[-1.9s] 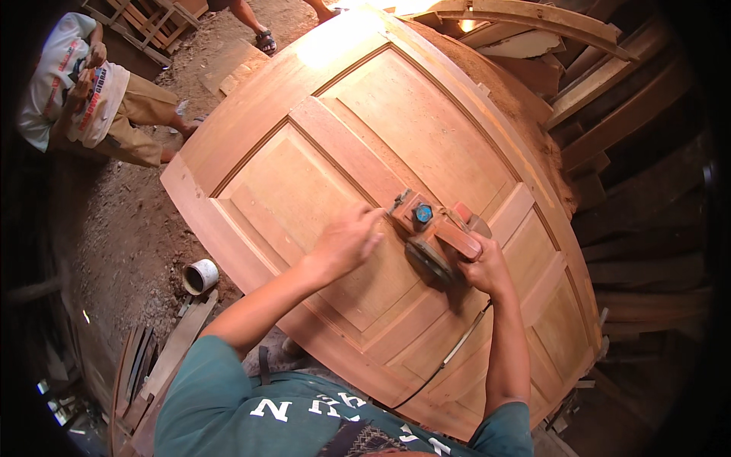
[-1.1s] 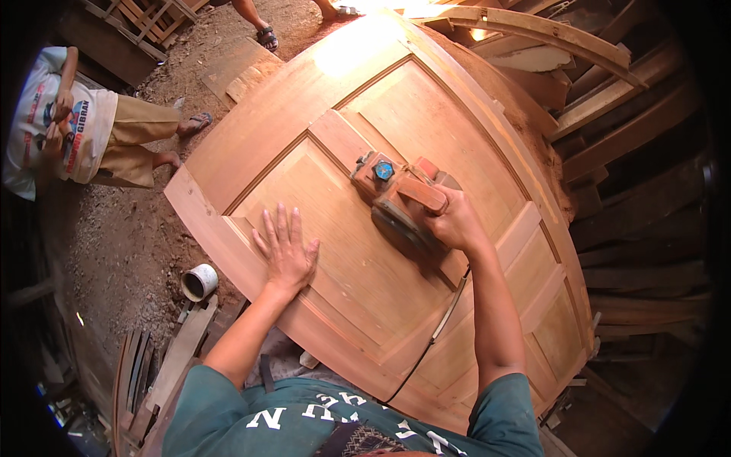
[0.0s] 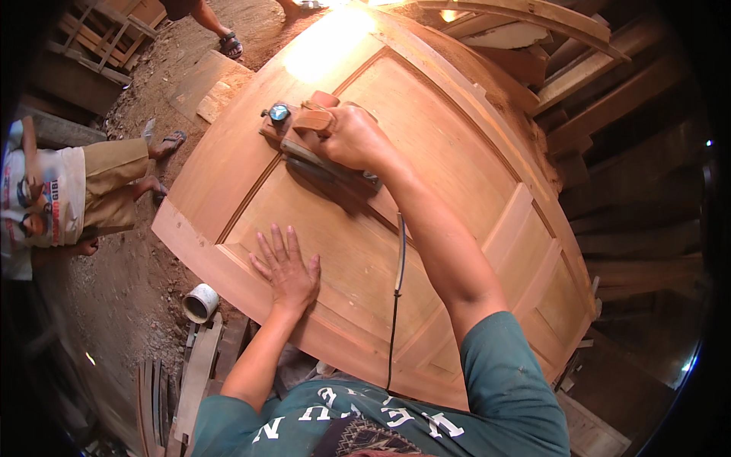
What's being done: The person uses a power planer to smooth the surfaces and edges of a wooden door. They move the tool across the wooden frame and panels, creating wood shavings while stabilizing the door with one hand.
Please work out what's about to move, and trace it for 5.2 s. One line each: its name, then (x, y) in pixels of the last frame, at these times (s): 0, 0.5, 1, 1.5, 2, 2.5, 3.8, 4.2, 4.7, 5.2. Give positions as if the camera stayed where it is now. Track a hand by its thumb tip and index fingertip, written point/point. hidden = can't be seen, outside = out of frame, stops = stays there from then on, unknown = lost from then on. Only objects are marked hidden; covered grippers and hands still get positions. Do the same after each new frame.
orange electric hand planer: (315, 139) (388, 185) (444, 394) (402, 382) (411, 370) (433, 346) (516, 232) (527, 198) (510, 351) (455, 416)
left hand: (315, 258)/(288, 229) (307, 245)/(286, 215) (440, 317)/(459, 307) (406, 361)/(429, 361) (418, 347)/(434, 349) (442, 317)/(453, 321) (416, 271)/(430, 240) (418, 274)/(431, 242) (421, 263)/(436, 235) (446, 276)/(458, 250)
right hand: (311, 133)/(318, 133) (376, 187)/(380, 191) (436, 402)/(446, 397) (387, 391)/(388, 396) (397, 381)/(401, 383) (424, 357)/(428, 357) (523, 235)/(523, 231) (544, 184)/(545, 188) (513, 357)/(519, 350) (450, 423)/(455, 420)

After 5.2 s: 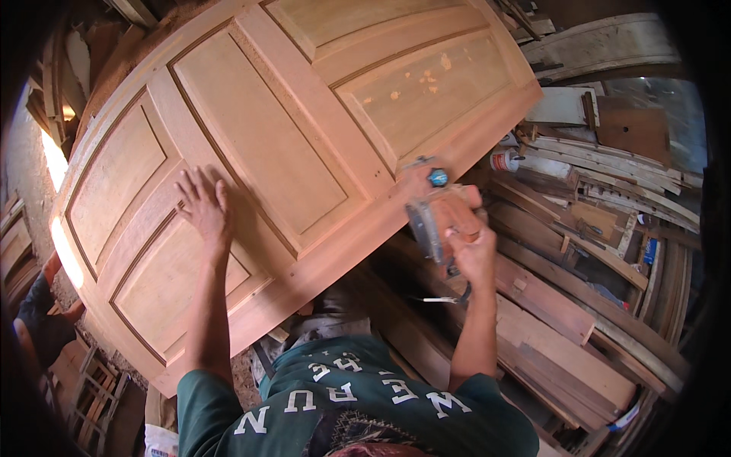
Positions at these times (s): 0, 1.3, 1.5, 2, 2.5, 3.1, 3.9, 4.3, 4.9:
orange electric hand planer: (444, 216) (329, 105) (306, 81) (275, 41) (247, 13) (379, 236) (360, 231) (365, 221) (432, 173)
left hand: (220, 184)/(194, 168) (241, 188)/(212, 170) (243, 189)/(212, 172) (244, 193)/(214, 174) (245, 189)/(214, 171) (203, 246)/(188, 226) (319, 333)/(312, 325) (329, 315)/(316, 319) (330, 324)/(315, 335)
right hand: (448, 231)/(454, 217) (340, 113)/(342, 105) (318, 83)/(320, 73) (284, 34)/(284, 28) outside (394, 233)/(404, 224) (397, 243)/(392, 230) (390, 225)/(382, 212) (448, 183)/(441, 169)

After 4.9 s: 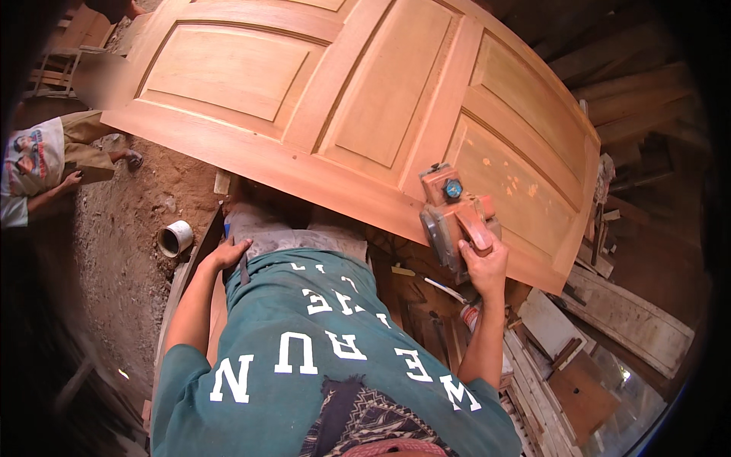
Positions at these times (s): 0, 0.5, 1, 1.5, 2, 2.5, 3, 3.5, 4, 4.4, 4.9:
orange electric hand planer: (457, 223) (458, 263) (515, 210) (508, 218) (495, 281) (475, 253) (435, 232) (364, 199) (288, 171) (241, 156) (197, 139)
left hand: (251, 240)/(229, 236) (257, 237)/(234, 231) (232, 177)/(234, 186) (227, 164)/(224, 170) (291, 217)/(281, 211) (427, 266)/(423, 244) (410, 236)/(411, 211) (334, 204)/(329, 181) (265, 178)/(256, 153) (259, 109)/(268, 113) (220, 94)/(222, 111)
right hand: (459, 240)/(465, 228) (463, 283)/(468, 275) (530, 227)/(536, 219) (517, 239)/(522, 229) (504, 298)/(505, 289) (493, 273)/(491, 264) (448, 245)/(448, 235) (375, 214)/(370, 201) (299, 189)/(300, 176) (251, 171)/(251, 160) (197, 150)/(200, 143)

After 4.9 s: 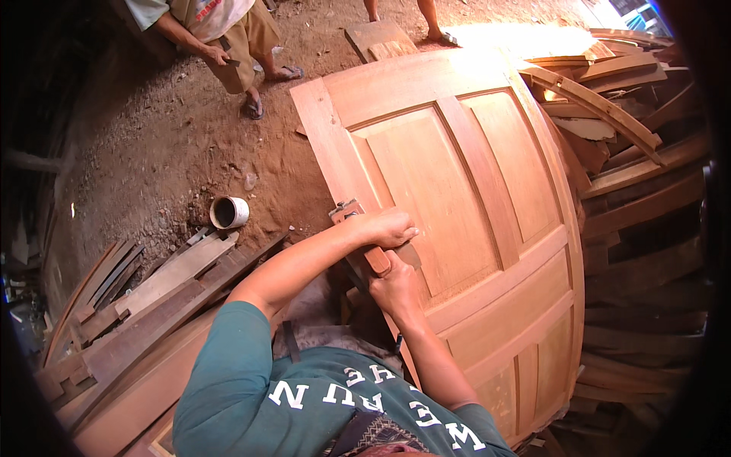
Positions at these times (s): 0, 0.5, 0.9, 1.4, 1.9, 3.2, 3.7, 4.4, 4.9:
orange electric hand planer: (371, 246) (341, 176) (321, 127) (308, 79) (473, 315) (444, 419) (439, 395) (423, 339) (400, 276)
left hand: (418, 232)/(402, 236) (389, 163)/(376, 172) (362, 109)/(356, 119) (348, 61)/(351, 64) (333, 133)/(337, 122) (472, 427)/(461, 419) (470, 391)/(459, 385) (460, 330)/(444, 325) (440, 265)/(423, 263)
right hand: (371, 267)/(377, 263) (342, 195)/(347, 189) (317, 131)/(320, 127) (302, 83)/(306, 79) (470, 330)/(480, 322) (440, 432)/(444, 428) (439, 411)/(445, 406) (425, 356)/(429, 351) (401, 290)/(406, 286)

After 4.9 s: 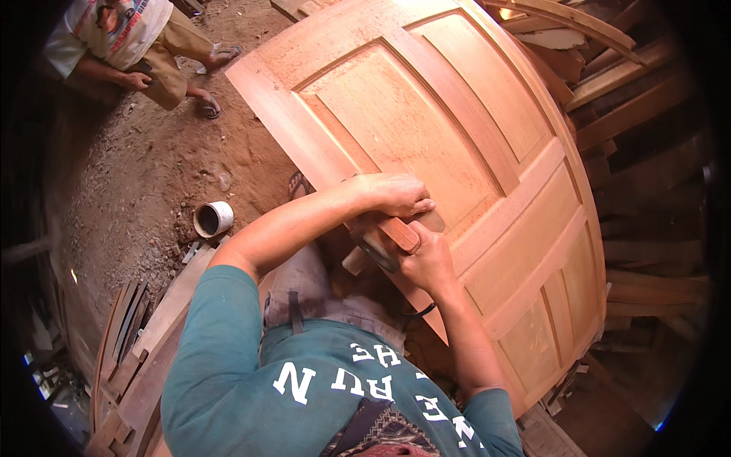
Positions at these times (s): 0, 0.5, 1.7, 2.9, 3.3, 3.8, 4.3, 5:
orange electric hand planer: (391, 228) (339, 164) (250, 44) (290, 82) (354, 34) (258, 121) (285, 110) (250, 52)
left hand: (432, 205)/(413, 209) (377, 134)/(362, 144) (282, 20)/(286, 22) (261, 74)/(264, 85) (261, 68)/(266, 79) (270, 46)/(277, 58) (339, 97)/(323, 109) (293, 28)/(281, 41)
right hand: (396, 244)/(400, 238) (341, 175)/(347, 169) (249, 49)/(249, 47) (277, 88)/(284, 94) (344, 35)/(355, 42) (240, 141)/(250, 137) (282, 123)/(287, 113) (249, 58)/(256, 52)

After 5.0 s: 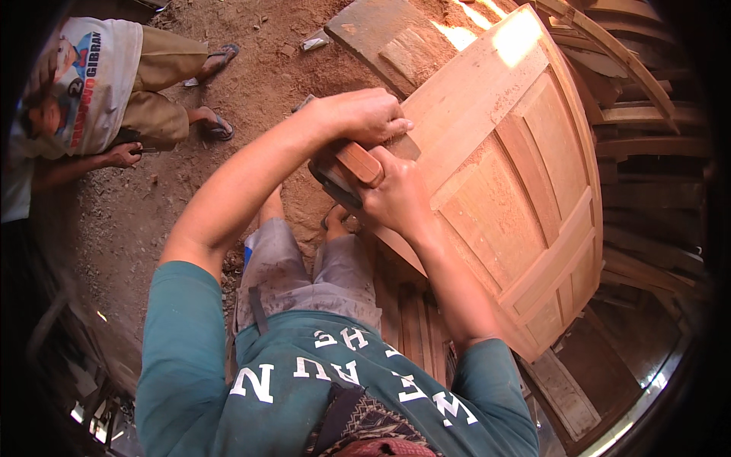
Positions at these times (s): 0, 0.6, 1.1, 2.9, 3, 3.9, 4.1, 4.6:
orange electric hand planer: (354, 160) (442, 236) (403, 222) (327, 213) (330, 208) (450, 235) (416, 295) (372, 281)
left hand: (413, 128)/(388, 133) (488, 222)/(461, 217) (450, 201)/(431, 203) (294, 128)/(297, 130) (291, 129)/(295, 131) (307, 139)/(324, 125) (331, 190)/(365, 172) (337, 129)/(353, 109)
right hand: (361, 177)/(367, 166) (445, 261)/(449, 247) (410, 247)/(415, 229) (308, 234)/(317, 236) (308, 232)/(317, 234) (438, 248)/(445, 251) (406, 303)/(408, 305) (359, 294)/(366, 296)

